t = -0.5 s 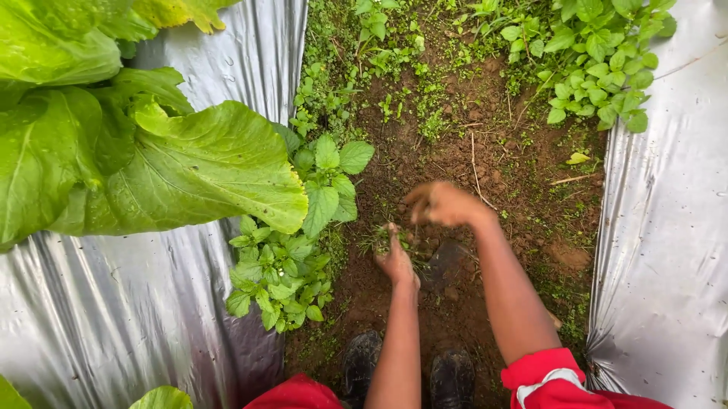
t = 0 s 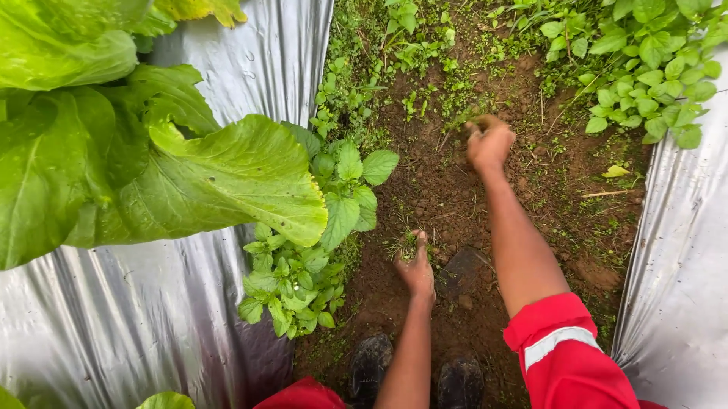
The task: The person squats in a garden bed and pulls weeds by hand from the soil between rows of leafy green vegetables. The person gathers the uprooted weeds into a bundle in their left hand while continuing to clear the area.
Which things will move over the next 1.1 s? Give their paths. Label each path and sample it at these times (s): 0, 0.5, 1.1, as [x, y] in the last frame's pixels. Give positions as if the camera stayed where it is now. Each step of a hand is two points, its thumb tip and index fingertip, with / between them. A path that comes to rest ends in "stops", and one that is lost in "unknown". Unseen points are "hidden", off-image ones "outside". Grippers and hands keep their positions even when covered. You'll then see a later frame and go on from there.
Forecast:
small green weed tuft: [462, 118] [457, 118] [444, 126]
right hand: [468, 129]/[471, 126] [462, 131]/[460, 115] [449, 140]/[451, 120]

